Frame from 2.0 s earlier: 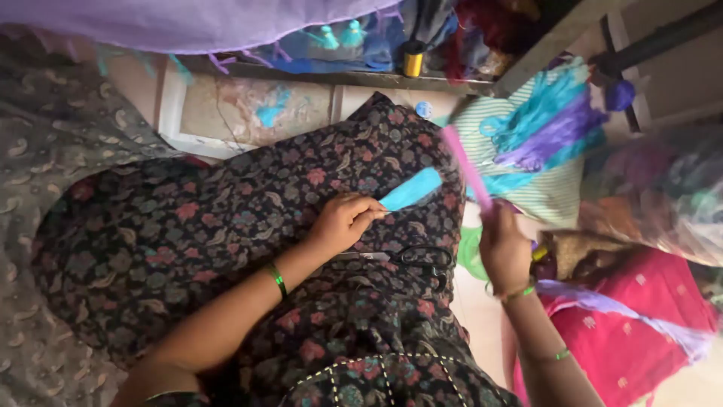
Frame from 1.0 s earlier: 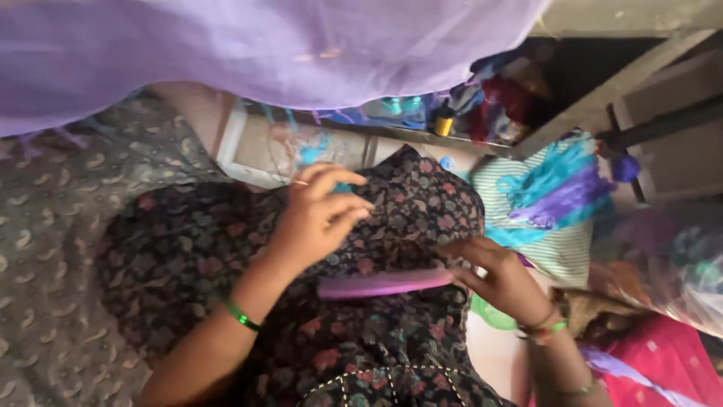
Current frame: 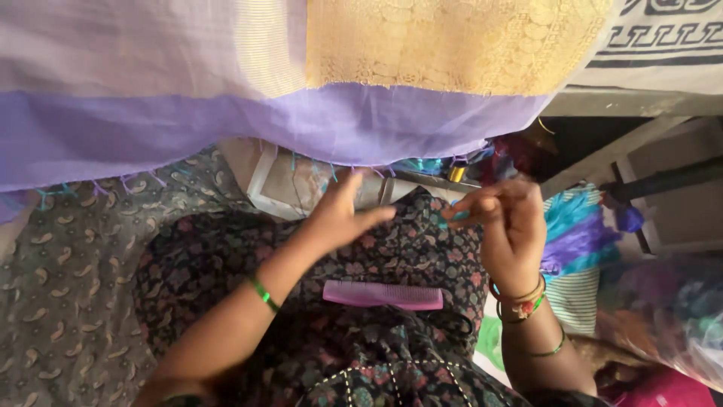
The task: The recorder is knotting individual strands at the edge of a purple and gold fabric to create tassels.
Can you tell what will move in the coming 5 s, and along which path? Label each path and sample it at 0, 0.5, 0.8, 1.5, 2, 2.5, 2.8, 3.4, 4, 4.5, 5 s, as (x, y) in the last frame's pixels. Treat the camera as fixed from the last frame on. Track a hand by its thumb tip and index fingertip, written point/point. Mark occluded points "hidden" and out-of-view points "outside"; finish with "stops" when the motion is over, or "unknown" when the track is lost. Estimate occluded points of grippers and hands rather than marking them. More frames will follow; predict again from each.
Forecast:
turquoise thread bundle: (447, 219) (448, 238) (426, 223) (430, 223) (422, 216) (422, 218) (426, 222) (426, 219) hidden hidden (409, 228)
purple and gold fabric: (294, 85) (307, 93) (307, 106) (315, 107) (314, 109) (313, 110) (313, 109) (316, 108) (313, 107) stops
thin metal hook needle: hidden hidden hidden (489, 190) (490, 192) (487, 191) (487, 192) (489, 192) hidden hidden (470, 218)
left hand: (391, 211)/(377, 164) (401, 185)/(396, 178) (412, 219)/(411, 208) (415, 232)/(415, 225) (417, 233)/(414, 226) (416, 232)/(416, 230) (416, 234)/(417, 230) (417, 233)/(417, 228) (419, 236)/(415, 231) (416, 236)/(412, 229) (426, 238)/(409, 225)
right hand: (493, 195)/(495, 191) (476, 213)/(477, 207) (432, 221)/(433, 208) (448, 219)/(430, 206) (451, 217)/(433, 202) (447, 216)/(430, 203) (450, 220)/(432, 206) (447, 221)/(432, 209) (442, 223)/(433, 216) (435, 221)/(436, 214) (466, 211)/(461, 213)

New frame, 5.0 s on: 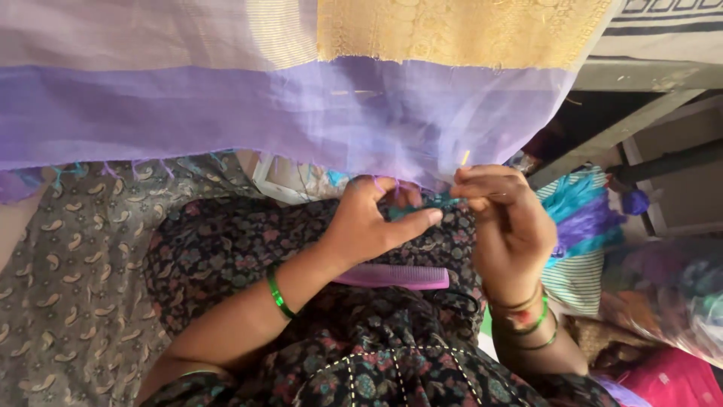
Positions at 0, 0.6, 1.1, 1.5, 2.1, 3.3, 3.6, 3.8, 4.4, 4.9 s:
turquoise thread bundle: (416, 209) (419, 227) (431, 226) (438, 223) (430, 258) (457, 229) (475, 248) (488, 248) (459, 225) (407, 199)
purple and gold fabric: (314, 77) (313, 77) (306, 77) (305, 78) (306, 93) (316, 84) (315, 80) (315, 75) (301, 74) (307, 69)
thin metal hook needle: (480, 197) (471, 200) (468, 189) (475, 184) (487, 202) hidden hidden (551, 317) (547, 251) hidden
left hand: (433, 219)/(416, 206) (446, 202)/(455, 199) (450, 201)/(461, 195) (448, 198)/(452, 195) (449, 203)/(466, 212) (447, 243)/(452, 235) (439, 233)/(442, 224) (439, 230)/(437, 183) (413, 212)/(415, 196) (404, 193)/(416, 201)
right hand: (476, 190)/(470, 192) (474, 198)/(479, 193) (488, 180)/(501, 186) (492, 173)/(508, 179) (509, 187)/(521, 193) (575, 311)/(594, 306) unknown

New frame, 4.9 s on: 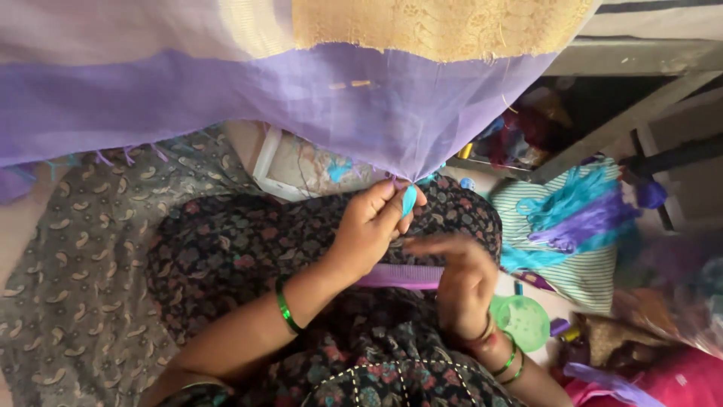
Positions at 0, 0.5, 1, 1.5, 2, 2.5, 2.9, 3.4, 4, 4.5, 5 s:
pink comb: (398, 276) (398, 276) (398, 276) (398, 276) (380, 284) (394, 277) (451, 246) (454, 205) (459, 212) (382, 290) (382, 290)
turquoise thread bundle: (409, 200) (437, 186) (411, 182) (419, 205) (403, 200) (406, 196) (406, 205) (397, 220) (406, 197) (406, 206) (430, 206)
purple and gold fabric: (305, 66) (297, 58) (300, 54) (297, 64) (312, 112) (309, 94) (299, 74) (300, 80) (297, 68) (303, 64) (315, 67)
left hand: (406, 194)/(419, 202) (396, 188)/(394, 178) (409, 193)/(408, 188) (415, 194)/(420, 191) (417, 177)/(426, 182) (411, 174)/(422, 183) (413, 179)/(421, 185) (413, 185)/(420, 190) (416, 181)/(420, 185) (406, 202)/(414, 209) (415, 204)/(414, 187)
right hand: (456, 263)/(421, 240) (418, 178)/(408, 181) (435, 178)/(421, 165) (422, 198)/(409, 189) (421, 266)/(412, 257) (417, 276)/(401, 260) (483, 220)/(455, 217) (481, 219)/(470, 213) (481, 217)/(463, 209) (414, 274)/(419, 258) (445, 203)/(423, 211)

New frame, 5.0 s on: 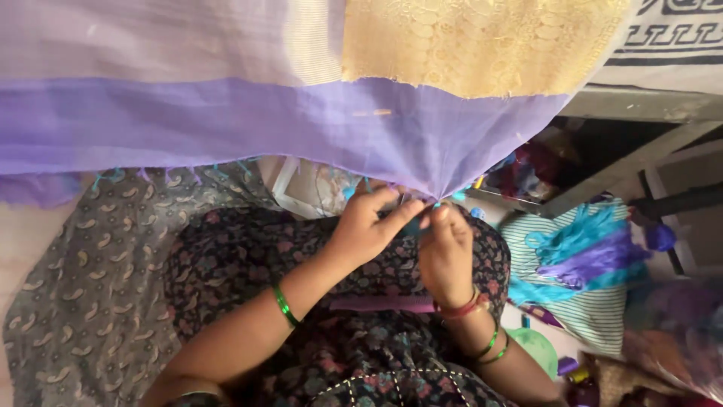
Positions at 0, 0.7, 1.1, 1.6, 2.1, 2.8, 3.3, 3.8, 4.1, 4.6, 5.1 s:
turquoise thread bundle: (430, 211) (416, 201) (417, 207) (400, 200) (409, 215) (411, 211) (394, 230) (393, 179) (389, 191) (381, 191) (389, 195)
purple and gold fabric: (328, 83) (311, 75) (312, 79) (306, 79) (302, 83) (308, 87) (306, 88) (294, 89) (304, 77) stops
left hand: (416, 208)/(416, 193) (415, 206)/(419, 199) (417, 202)/(416, 206) (386, 181)/(395, 182) (404, 199)/(414, 200) (407, 195)/(418, 196) (413, 213)/(415, 208) (387, 184)/(386, 173) (402, 189)/(400, 185) (396, 192)/(395, 182) (402, 195)/(399, 188)
right hand: (444, 209)/(424, 217) (500, 100)/(517, 93) (459, 196)/(457, 196) (585, 242)/(570, 249) (440, 236)/(431, 217) (407, 249)/(417, 220) (429, 181)/(429, 176) (394, 157)/(391, 155) (408, 176)/(404, 156) (422, 212)/(411, 206) (402, 174)/(398, 168)

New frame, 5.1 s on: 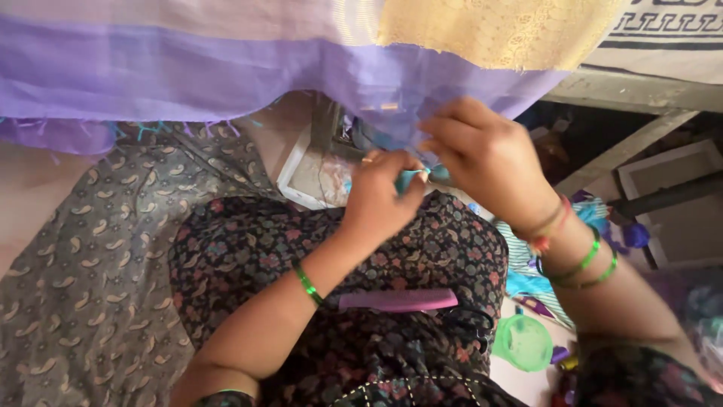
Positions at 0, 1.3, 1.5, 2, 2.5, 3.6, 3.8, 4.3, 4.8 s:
turquoise thread bundle: (410, 177) (427, 185) (423, 179) (424, 180) (431, 187) (418, 172) (414, 169) (418, 174) (421, 180)
purple and gold fabric: (337, 47) (342, 54) (343, 54) (344, 53) (342, 65) (340, 57) (336, 55) (335, 51) (340, 57)
left hand: (423, 179)/(421, 172) (430, 175)/(429, 169) (433, 183)/(420, 179) (426, 177)/(415, 173) (413, 161)/(417, 171) (421, 182)/(421, 176) (419, 180)/(415, 177) (414, 176)/(410, 172) (423, 194)/(421, 188)
right hand: (430, 156)/(427, 149) (445, 173)/(444, 172) (442, 170)/(439, 169) (438, 171)/(434, 172) (435, 174)/(432, 175) (443, 189)/(438, 180) (437, 178)/(428, 168) (430, 175)/(423, 161) (445, 157)/(449, 156)

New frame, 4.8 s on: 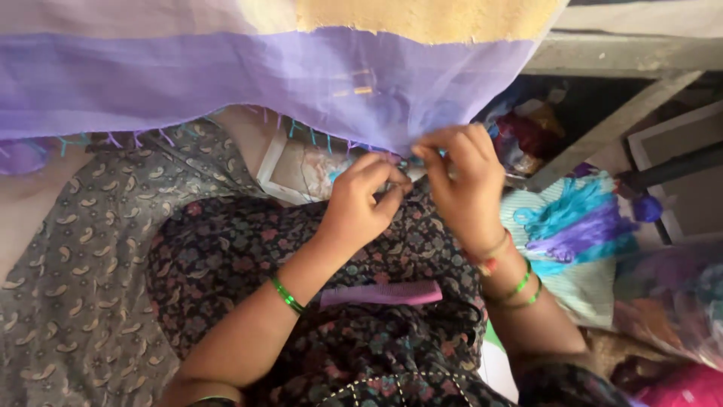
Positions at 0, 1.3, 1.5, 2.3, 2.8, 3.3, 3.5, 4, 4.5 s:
turquoise thread bundle: (401, 173) (405, 159) (405, 157) (373, 168) (378, 182) (409, 188) (393, 172) (400, 181) (403, 163)
left hand: (404, 188)/(402, 182) (393, 160)/(387, 166) (406, 168)/(405, 164) (389, 168)/(384, 162) (388, 172)/(382, 164) (405, 180)/(401, 173) (408, 181)/(402, 175) (389, 154)/(386, 157) (393, 175)/(391, 174)
right hand: (421, 149)/(424, 147) (437, 170)/(418, 155) (420, 178)/(421, 166) (399, 161)/(400, 139) (407, 168)/(398, 151) (427, 174)/(429, 165) (442, 170)/(448, 158) (426, 164)/(433, 164) (408, 209)/(406, 204)

